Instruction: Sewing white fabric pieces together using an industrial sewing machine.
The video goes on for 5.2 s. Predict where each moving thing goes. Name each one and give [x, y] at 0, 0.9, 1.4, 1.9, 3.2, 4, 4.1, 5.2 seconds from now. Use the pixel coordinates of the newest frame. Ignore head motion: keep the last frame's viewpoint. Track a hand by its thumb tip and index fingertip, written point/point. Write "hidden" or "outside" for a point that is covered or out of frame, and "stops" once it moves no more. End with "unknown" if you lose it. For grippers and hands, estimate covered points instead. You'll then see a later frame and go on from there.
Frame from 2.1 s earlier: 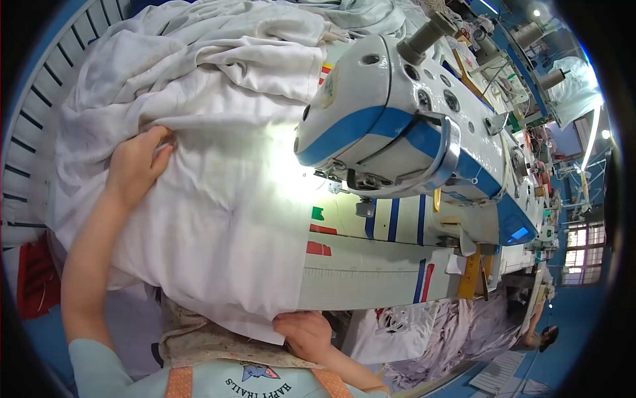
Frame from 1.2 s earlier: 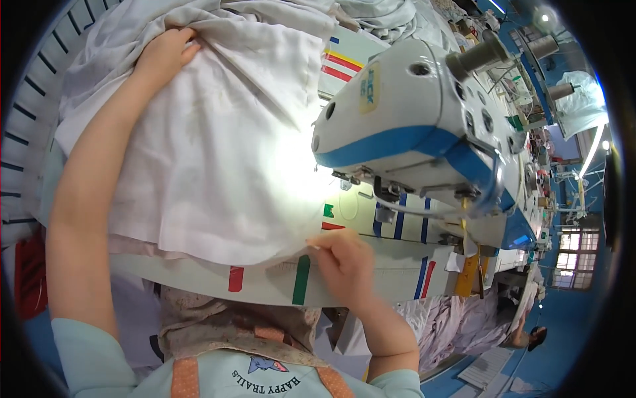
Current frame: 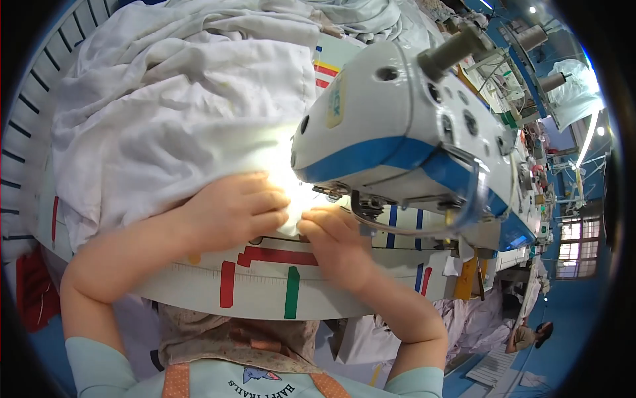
large white fabric with beige underside: [189, 119] [179, 121] [177, 119] [165, 123] [138, 144] [182, 187] stops
left hand: [268, 226]/[280, 217] [271, 184]/[264, 183] [272, 185]/[264, 186] [236, 180]/[240, 177] [158, 78]/[142, 49] [194, 343]/[192, 327] [212, 323]/[205, 294] [131, 232]/[119, 186]
right hand: [311, 239]/[304, 228] [365, 190]/[361, 173] [357, 193]/[359, 172] [349, 195]/[358, 178] outside/[312, 377] [252, 334]/[253, 318] [254, 335]/[254, 319] [257, 333]/[263, 324]

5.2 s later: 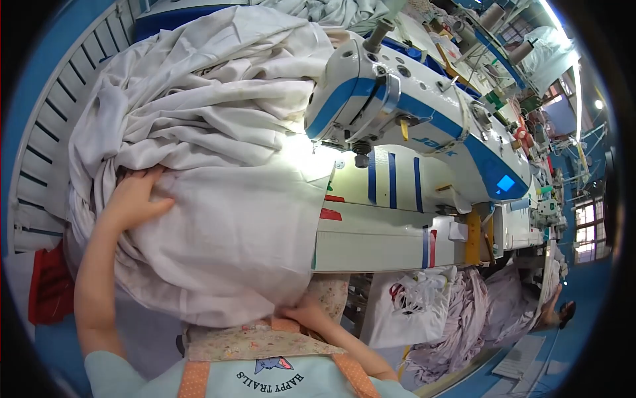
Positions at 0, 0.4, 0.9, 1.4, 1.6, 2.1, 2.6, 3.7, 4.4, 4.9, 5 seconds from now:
large white fabric with beige underside: [214, 169] [214, 163] [218, 173] [220, 168] [223, 162] [214, 150] [217, 148] [236, 200] [209, 142] stops
narrow white ribbon strip: hidden hidden hidden hidden hidden hidden hidden [412, 296] [324, 272] [358, 241] [345, 251]
left hand: [168, 205]/[159, 169] [221, 193]/[215, 153] [204, 166]/[201, 135] [201, 152]/[200, 121] [208, 158]/[210, 129] [278, 211]/[295, 180] [277, 213]/[300, 183] [261, 196]/[285, 168] [316, 280]/[317, 268] [285, 172]/[292, 163] [304, 195]/[311, 182]
right hand: [280, 308]/[285, 301] [287, 286]/[283, 282] [306, 307]/[311, 282] [303, 309]/[300, 306] [295, 306]/[292, 300] [291, 306]/[287, 301] [296, 306]/[291, 300] [410, 294]/[412, 297] [340, 280]/[338, 276] [332, 205]/[332, 209] [318, 213]/[318, 213]

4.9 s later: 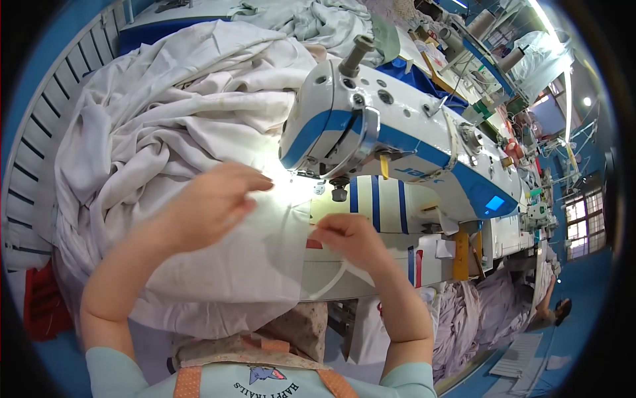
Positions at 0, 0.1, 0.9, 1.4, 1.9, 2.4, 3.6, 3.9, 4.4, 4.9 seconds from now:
large white fabric with beige underside: [184, 164] [184, 164] [190, 159] [194, 150] [192, 148] [202, 149] [192, 159] [193, 157] [187, 217] [180, 231]
narrow white ribbon strip: [340, 269] [326, 280] [276, 189] [280, 187] [278, 188] [279, 186] [221, 171] [222, 172] hidden hidden
left hand: [261, 204]/[268, 194] [280, 229]/[288, 214] [258, 187]/[247, 187] [255, 183]/[243, 182] [255, 181]/[243, 180] [257, 183]/[242, 181] [267, 212]/[286, 188] [267, 216]/[284, 194] [209, 263]/[213, 236] [185, 257]/[186, 231]
right hand: [312, 233]/[312, 236] [297, 242]/[298, 242] [309, 224]/[312, 193] [307, 224]/[319, 197] [310, 225]/[323, 200] [311, 223]/[326, 201] [320, 207]/[328, 189] [330, 199]/[334, 189] [284, 333]/[286, 319] [235, 333]/[235, 318]

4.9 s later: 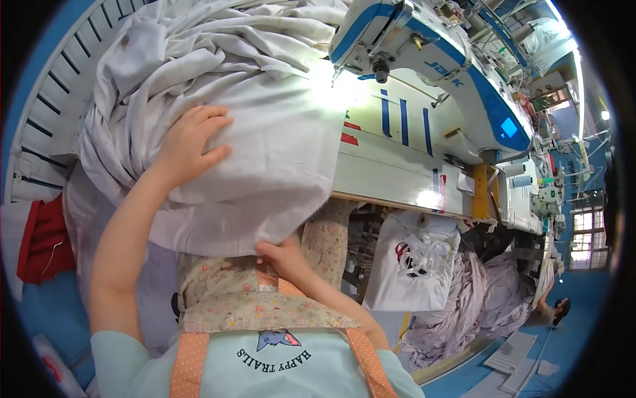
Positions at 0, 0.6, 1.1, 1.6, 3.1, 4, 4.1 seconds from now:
large white fabric with beige underside: [219, 124] [233, 142] [216, 155] [216, 143] [232, 94] [245, 81] [245, 81]
left hand: [220, 148]/[226, 121] [217, 160]/[224, 136] [276, 290]/[271, 279] [276, 301]/[277, 298] [181, 120]/[177, 102] [214, 54]/[213, 43] [215, 52]/[214, 42]
right hand: [256, 243]/[257, 230] [307, 286]/[320, 252] [295, 286]/[311, 250] [306, 288]/[320, 257] [302, 255]/[296, 246] [322, 201]/[315, 192] [322, 198]/[315, 189]

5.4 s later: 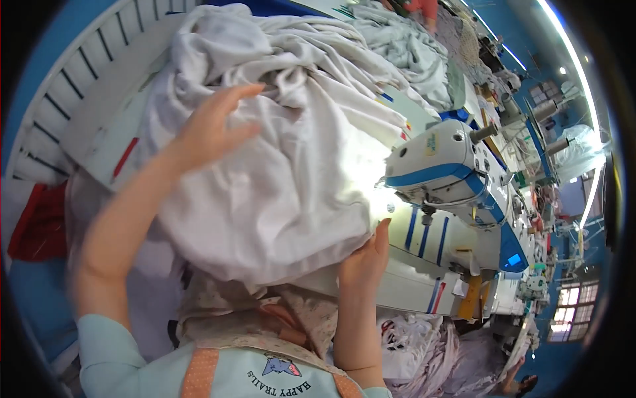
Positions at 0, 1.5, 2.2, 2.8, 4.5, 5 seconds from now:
large white fabric with beige underside: [268, 149] [412, 130] [313, 218] [292, 213] [290, 210] [257, 193]
left hand: [251, 128]/[252, 90] [270, 53]/[279, 48] [150, 114]/[165, 103] [175, 124]/[179, 121] [324, 104]/[335, 74] [210, 29]/[210, 20]

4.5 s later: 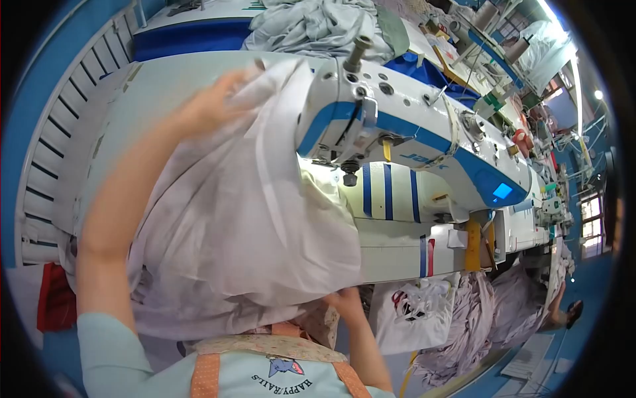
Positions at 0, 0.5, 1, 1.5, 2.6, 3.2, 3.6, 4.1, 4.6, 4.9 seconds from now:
large white fabric with beige underside: [238, 214] [201, 209] [213, 224] [199, 225] [198, 244] [204, 240] [208, 209] [218, 190] [219, 186] [220, 183]
left hand: [229, 107]/[233, 75] [122, 87]/[121, 79] [176, 202]/[179, 180] [265, 327]/[266, 322] [280, 370]/[277, 364] [149, 223]/[137, 197] [137, 199]/[138, 185] [154, 150]/[154, 140] [169, 180]/[164, 159] [177, 142]/[176, 131]
right hand: [316, 299]/[322, 282] [270, 318]/[267, 315] [284, 328]/[281, 322] [286, 317]/[294, 298] [295, 341]/[297, 321] [303, 348]/[297, 350] [294, 324]/[288, 321] [298, 312]/[295, 309] [307, 284]/[299, 281] [308, 265]/[299, 259]

